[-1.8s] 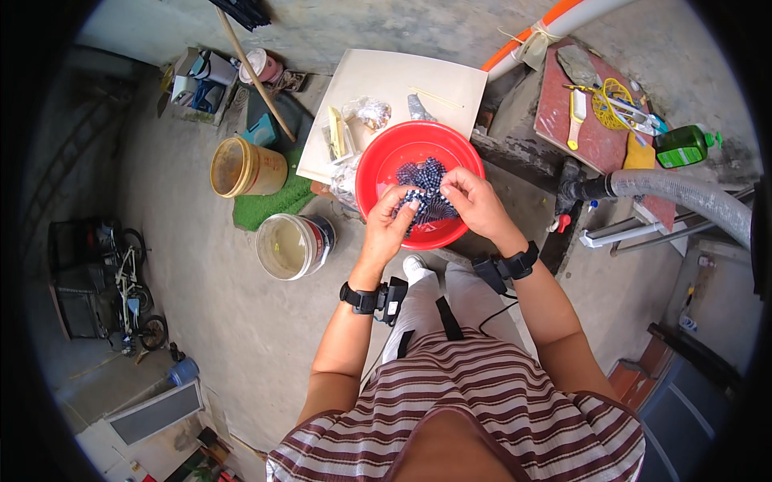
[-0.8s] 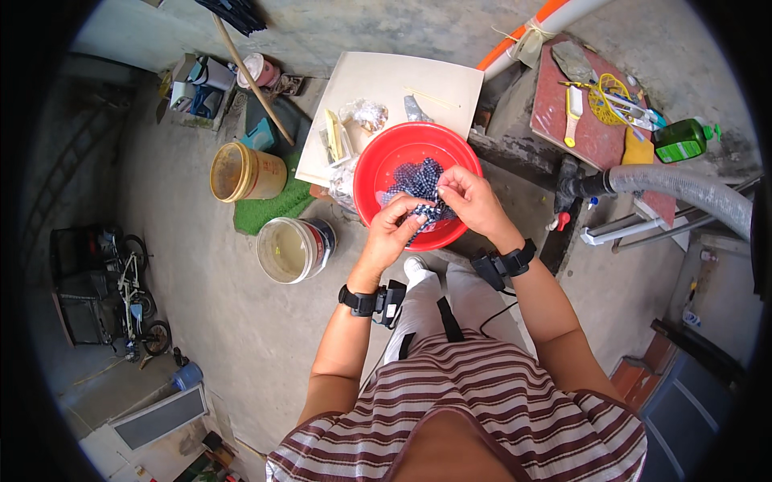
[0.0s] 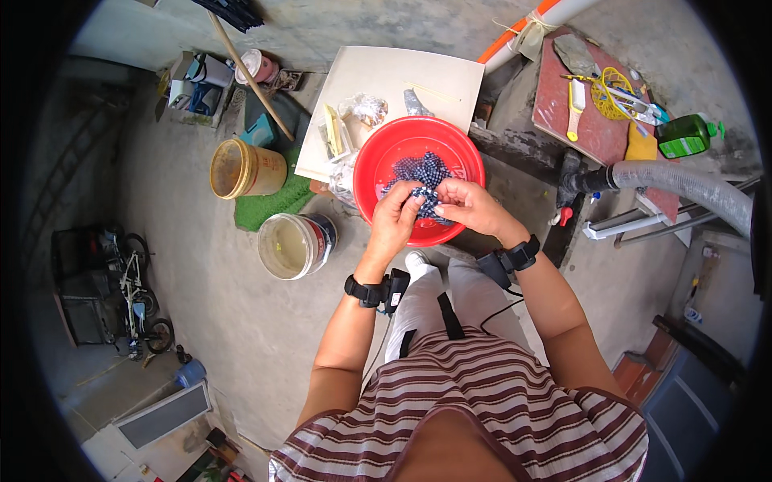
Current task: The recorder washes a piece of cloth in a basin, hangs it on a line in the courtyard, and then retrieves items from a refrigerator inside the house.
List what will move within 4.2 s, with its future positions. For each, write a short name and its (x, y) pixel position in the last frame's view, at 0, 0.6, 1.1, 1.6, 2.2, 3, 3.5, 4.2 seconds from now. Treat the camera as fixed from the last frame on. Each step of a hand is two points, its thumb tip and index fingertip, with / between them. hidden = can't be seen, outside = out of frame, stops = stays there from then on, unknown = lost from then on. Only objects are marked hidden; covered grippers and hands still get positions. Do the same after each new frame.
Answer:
left hand: (422, 199)/(423, 192) (415, 203)/(420, 193) (422, 225)/(425, 216) (430, 215)/(426, 197) (418, 219)/(418, 213) (407, 173)/(404, 174) (402, 183)/(405, 177) (411, 198)/(414, 188)
right hand: (438, 212)/(438, 205) (440, 205)/(445, 199) (443, 204)/(446, 200) (435, 204)/(433, 204) (428, 219)/(427, 221) (420, 173)/(426, 171) (429, 175)/(430, 172) (439, 184)/(443, 178)

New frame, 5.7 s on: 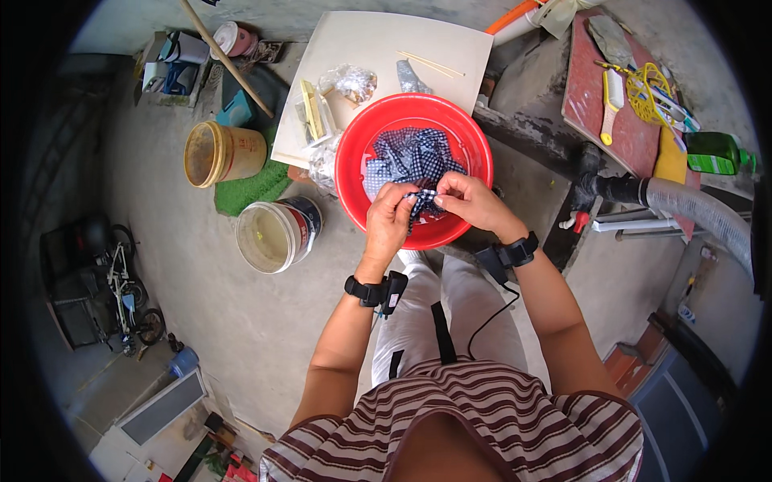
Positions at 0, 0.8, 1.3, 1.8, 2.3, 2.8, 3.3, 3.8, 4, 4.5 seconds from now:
left hand: (413, 198)/(413, 191) (427, 214)/(433, 208) (424, 207)/(425, 182) (418, 204)/(419, 196) (422, 206)/(425, 199) (422, 203)/(425, 197) (436, 218)/(439, 211) (437, 206)/(436, 184) (436, 205)/(437, 193) (429, 206)/(431, 198)
right hand: (436, 201)/(441, 199) (439, 188)/(442, 188) (436, 196)/(429, 192) (455, 215)/(460, 213) (453, 207)/(455, 199) (452, 206)/(454, 199) (448, 192)/(454, 188) (449, 198)/(443, 195) (450, 204)/(446, 192) (450, 210)/(456, 203)

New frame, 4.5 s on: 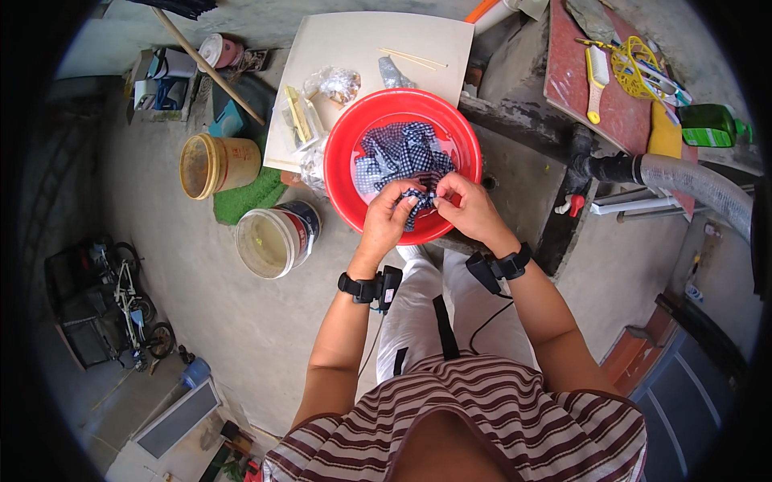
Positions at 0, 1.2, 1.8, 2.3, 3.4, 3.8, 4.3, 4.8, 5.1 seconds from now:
left hand: (416, 200)/(417, 191) (416, 201)/(421, 199) (433, 211)/(437, 204) (433, 214)/(436, 203) (418, 210)/(420, 202) (420, 211)/(422, 204) (432, 211)/(436, 200) (422, 203)/(421, 184) (419, 208)/(416, 197)
right hand: (438, 202)/(443, 195) (449, 195)/(444, 187) (436, 194)/(441, 188) (437, 199)/(437, 196) (443, 203)/(446, 198) (450, 200)/(450, 194) (435, 192)/(433, 188) (434, 207)/(427, 197) (427, 216)/(430, 186)

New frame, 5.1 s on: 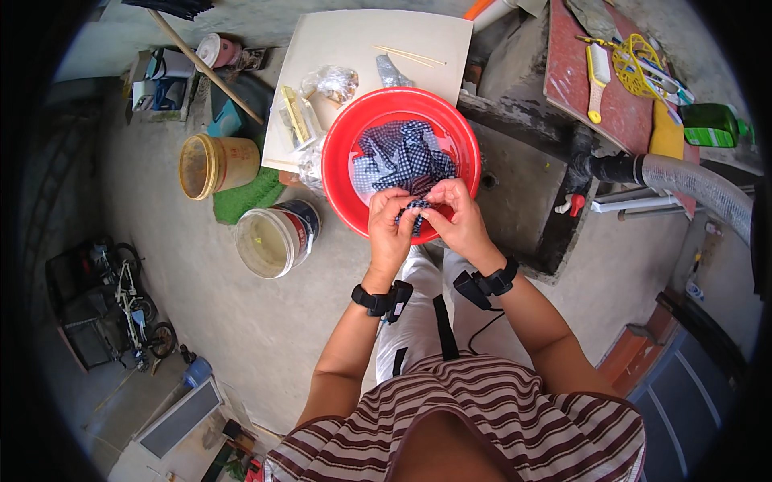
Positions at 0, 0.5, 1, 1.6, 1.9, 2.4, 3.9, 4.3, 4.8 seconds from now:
blue and white checkered cloth: (405, 161) (417, 206) hidden (409, 187) (424, 183) (424, 183) (418, 170) (424, 183) (422, 176)
left hand: (416, 209)/(413, 198) (425, 249)/(419, 228) unknown
right hand: (425, 218)/(427, 187) (389, 221)/(398, 156) unknown

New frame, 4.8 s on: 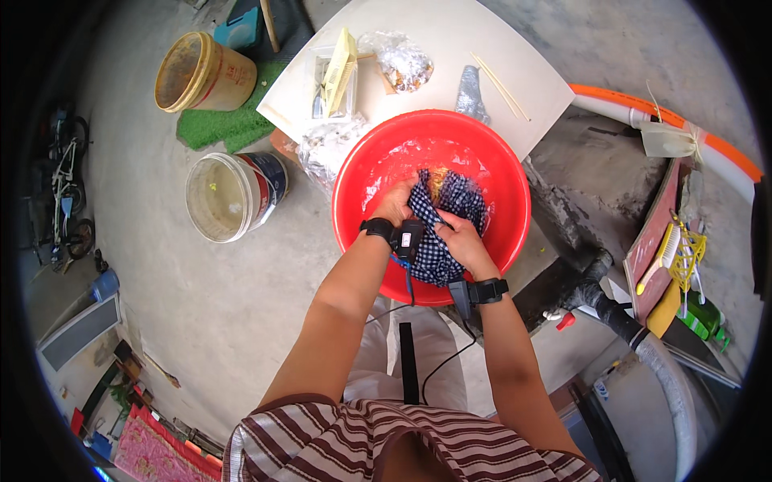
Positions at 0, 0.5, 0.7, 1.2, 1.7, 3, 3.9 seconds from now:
blue and white checkered cloth: (442, 222) (445, 214) (447, 210) (441, 221) (434, 222) (423, 209) (427, 187)
left hand: (419, 173)/(431, 177) (402, 186)/(412, 193) (423, 185)/(428, 192) (424, 205)/(429, 209) (401, 193)/(396, 191) (366, 187)/(360, 172) (414, 204)/(419, 186)
right hand: (436, 226)/(433, 212) (445, 214)/(445, 192) (431, 228)/(429, 201) (409, 178)/(420, 177) (412, 228)/(425, 192) (495, 205)/(508, 184) (442, 205)/(444, 170)

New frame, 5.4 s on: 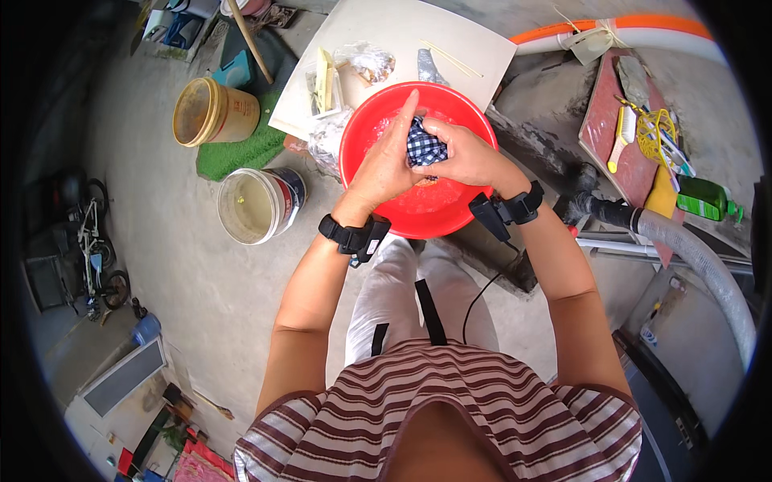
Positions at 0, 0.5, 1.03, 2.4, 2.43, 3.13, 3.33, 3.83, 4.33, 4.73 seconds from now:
blue and white checkered cloth: (425, 146) (402, 171) (426, 154) (396, 224) (393, 223) (403, 192) (413, 188) (409, 179) (421, 192) (422, 178)
left hand: (431, 175)/(409, 100) (393, 183)/(379, 162) (406, 179)/(406, 174) (378, 257)/(383, 218) (371, 253)/(375, 214) (370, 186)/(397, 177) (359, 154)/(399, 145) (403, 145)/(408, 146) (376, 143)/(399, 144) (365, 146)/(382, 147)
right hand: (421, 174)/(421, 144) (424, 180)/(426, 152) (423, 184)/(422, 143) (415, 176)/(396, 177) (413, 178)/(396, 179) (449, 190)/(407, 190) (449, 197)/(414, 199) (413, 216)/(429, 164) (444, 186)/(428, 202) (463, 177)/(439, 200)

